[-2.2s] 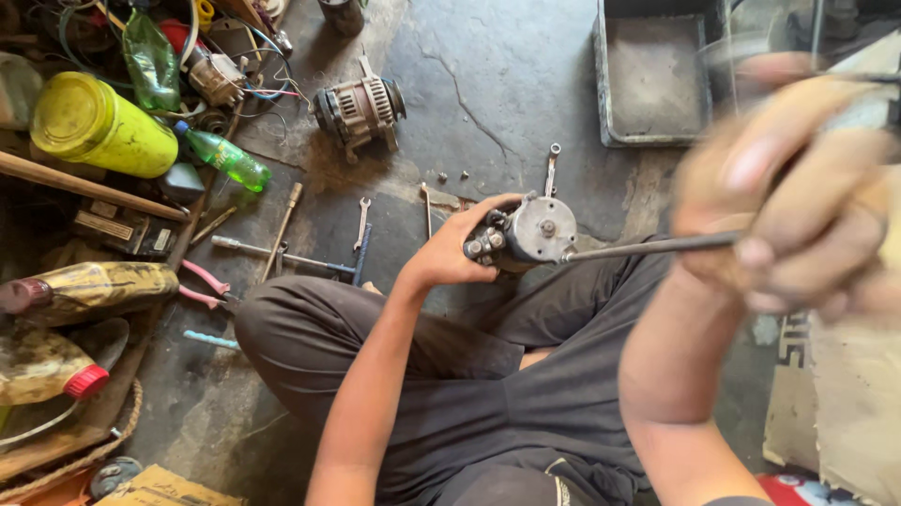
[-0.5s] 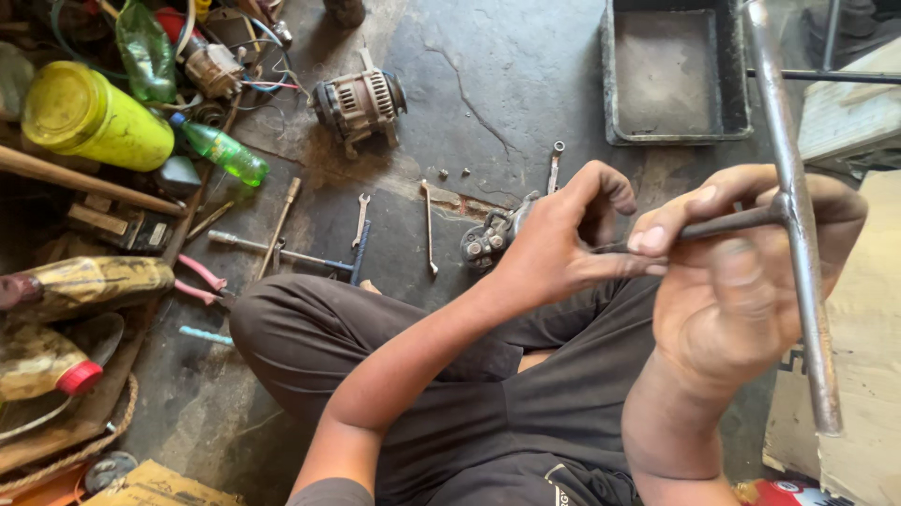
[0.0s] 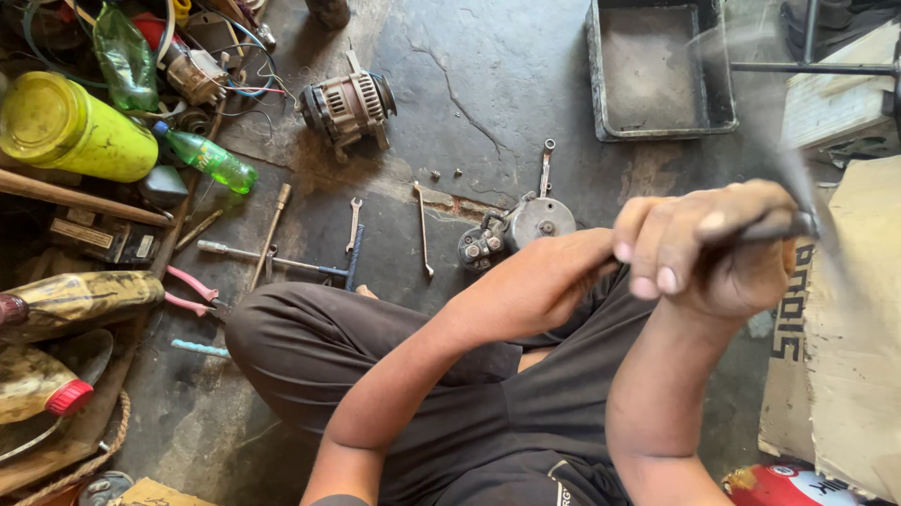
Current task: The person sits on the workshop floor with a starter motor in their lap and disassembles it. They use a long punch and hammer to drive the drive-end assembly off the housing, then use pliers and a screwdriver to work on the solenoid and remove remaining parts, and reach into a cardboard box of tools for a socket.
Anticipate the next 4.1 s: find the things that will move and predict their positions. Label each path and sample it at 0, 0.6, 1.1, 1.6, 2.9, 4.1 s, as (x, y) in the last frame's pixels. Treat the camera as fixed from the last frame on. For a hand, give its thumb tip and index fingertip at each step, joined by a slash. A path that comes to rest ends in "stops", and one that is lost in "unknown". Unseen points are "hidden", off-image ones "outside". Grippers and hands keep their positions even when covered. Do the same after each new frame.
steel T-handle socket wrench: (732, 232) (745, 224) (724, 232) (720, 235) (748, 228) (720, 202)
left hand: (612, 276)/(628, 252) (622, 269)/(623, 219) (604, 270)/(609, 242) (617, 275)/(617, 233) (612, 274)/(632, 235) (619, 261)/(595, 232)
right hand: (773, 233)/(711, 199) (717, 230)/(725, 213) (787, 207)/(709, 176) (747, 252)/(729, 229) (785, 221)/(719, 212) (723, 230)/(748, 180)

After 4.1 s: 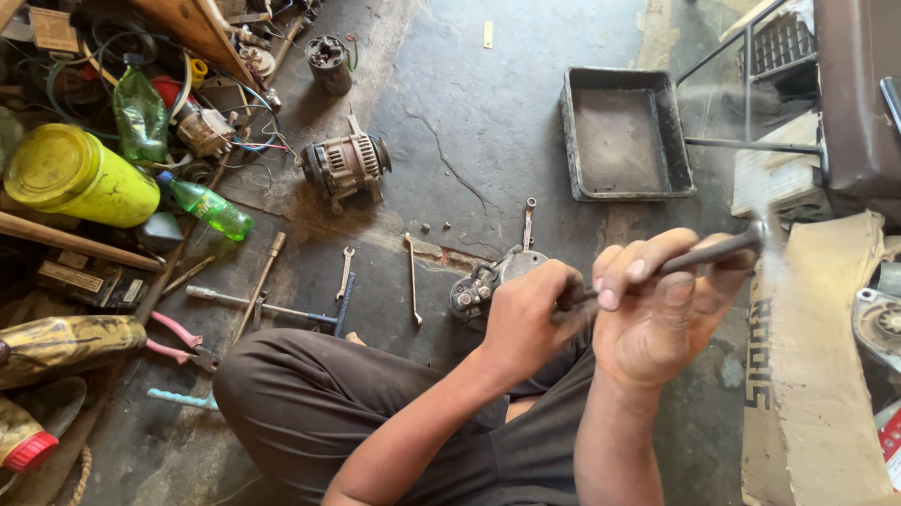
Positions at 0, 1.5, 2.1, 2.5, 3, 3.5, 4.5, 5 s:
steel T-handle socket wrench: (683, 261) (525, 457) (535, 464) (537, 466) (535, 453) (525, 449) (540, 465) (540, 465)
pink-handled combination pliers: (186, 349) (186, 349) (186, 349) (186, 349) (186, 349) (161, 345) (197, 461) (595, 376)
long through bolt: hidden hidden (538, 250) (446, 169) (416, 201) (448, 203) stops
left hand: (599, 312)/(576, 285) (497, 222)/(494, 211) (564, 245)/(534, 235) (466, 162)/(454, 165) (454, 191)/(430, 183) (195, 323)/(180, 329) (221, 442)/(254, 426) (495, 333)/(473, 279)
right hand: (685, 285)/(703, 243) (538, 466)/(536, 428) (513, 433)/(513, 393) (518, 429)/(516, 391) (531, 431)/(529, 391) (501, 421)/(496, 383) (474, 436)/(469, 378) (586, 423)/(596, 358)

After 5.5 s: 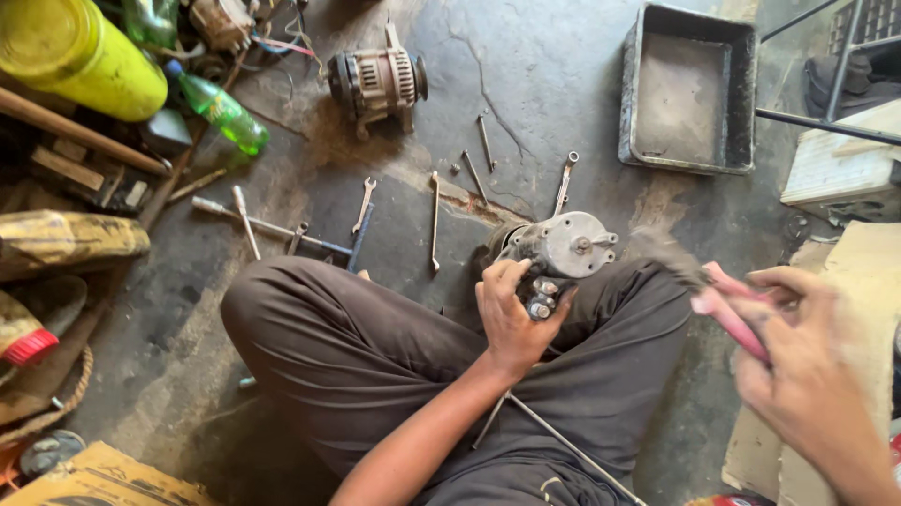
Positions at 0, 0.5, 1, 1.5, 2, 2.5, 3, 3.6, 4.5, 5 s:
pink-handled combination pliers: (708, 288) (747, 281) (728, 267) (673, 254) (655, 258) (649, 260) (676, 279) (683, 269) (665, 264) (664, 266)
left hand: (569, 295)/(522, 262) (567, 262)/(546, 209) (583, 275)/(598, 217) (588, 283)/(600, 230) (590, 284)/(601, 234) (591, 283)/(598, 233) (590, 284)/(600, 234) (591, 289)/(600, 237) (587, 290)/(593, 238) (589, 290)/(593, 243)
right hand: (746, 354)/(720, 290) (760, 363)/(718, 307) (773, 316)/(750, 278) (694, 289)/(723, 259) (675, 307)/(705, 278) (678, 296)/(704, 274) (682, 316)/(704, 289) (689, 299)/(706, 258) (684, 294)/(703, 253) (699, 277)/(710, 256)

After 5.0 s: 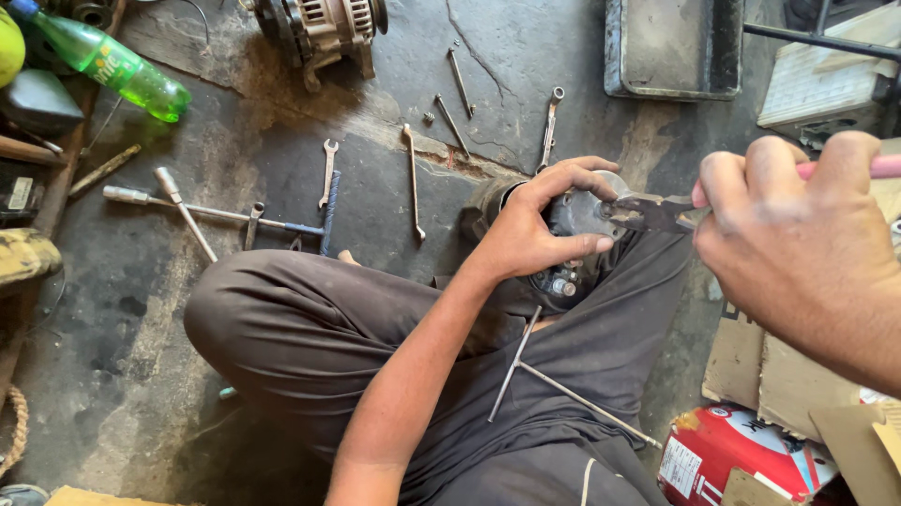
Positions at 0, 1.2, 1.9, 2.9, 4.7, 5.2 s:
starter motor: (570, 231) (573, 228) (573, 227) (586, 212) hidden hidden
pink-handled combination pliers: (687, 216) (661, 212) (677, 204) (722, 268) hidden hidden
left hand: (604, 248)/(607, 196) (607, 245)/(611, 187) (605, 242)/(609, 183) (610, 287)/(581, 160) outside outside
right hand: (731, 227)/(741, 202) (707, 270)/(736, 249) (721, 259)/(735, 227) (710, 316)/(697, 284) (426, 294)/(431, 279) unknown

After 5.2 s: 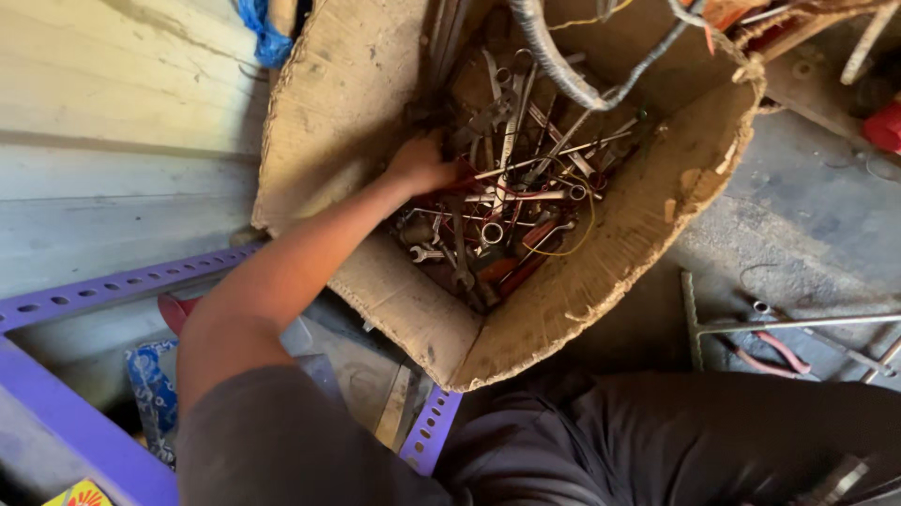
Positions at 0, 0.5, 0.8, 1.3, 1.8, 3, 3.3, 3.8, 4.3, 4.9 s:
pink-handled combination pliers: hidden hidden outside (764, 503) (760, 496) (780, 503) (770, 500) outside outside outside
left hand: (470, 162)/(451, 130) (502, 230)/(480, 202) (522, 77)/(527, 45) (551, 50)/(549, 23) (569, 62)/(576, 32) (590, 66)/(596, 52) (553, 88)/(559, 72) outside outside outside

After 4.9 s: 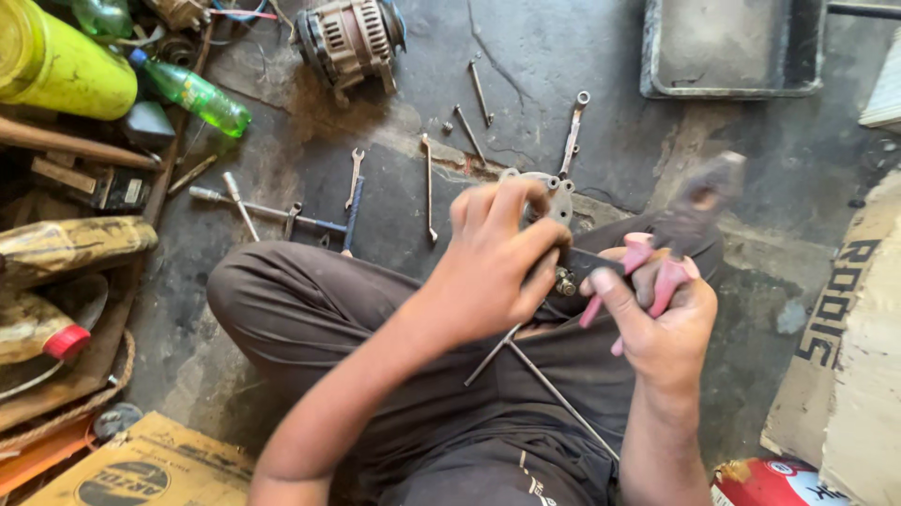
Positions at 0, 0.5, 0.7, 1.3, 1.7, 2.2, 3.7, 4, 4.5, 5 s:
starter motor: (542, 222) (540, 230) (537, 229) (562, 234) (567, 240) (564, 237) (556, 238) stops
pink-handled combination pliers: (669, 246) (701, 228) (690, 222) (672, 215) (672, 212) (632, 303) (644, 299) (644, 313) (644, 321) (648, 344)
flat dark metal plate with holes: (588, 266) (608, 232) (595, 234) (587, 236) (590, 238) (592, 241) (587, 246) stops
left hand: (556, 268)/(560, 232) (574, 260)/(544, 166) (566, 260)/(570, 182) (577, 267)/(603, 220) (575, 261)/(594, 218) (573, 263)/(590, 221) (575, 269)/(593, 231) stops
right hand: (605, 276)/(631, 268) (642, 246)/(663, 235) (634, 247)/(656, 232) (621, 248)/(639, 241) (630, 261)/(647, 221) (575, 366)/(608, 314) (578, 360)/(610, 328) (566, 357)/(607, 335) (567, 363)/(614, 328) (557, 367)/(604, 337)

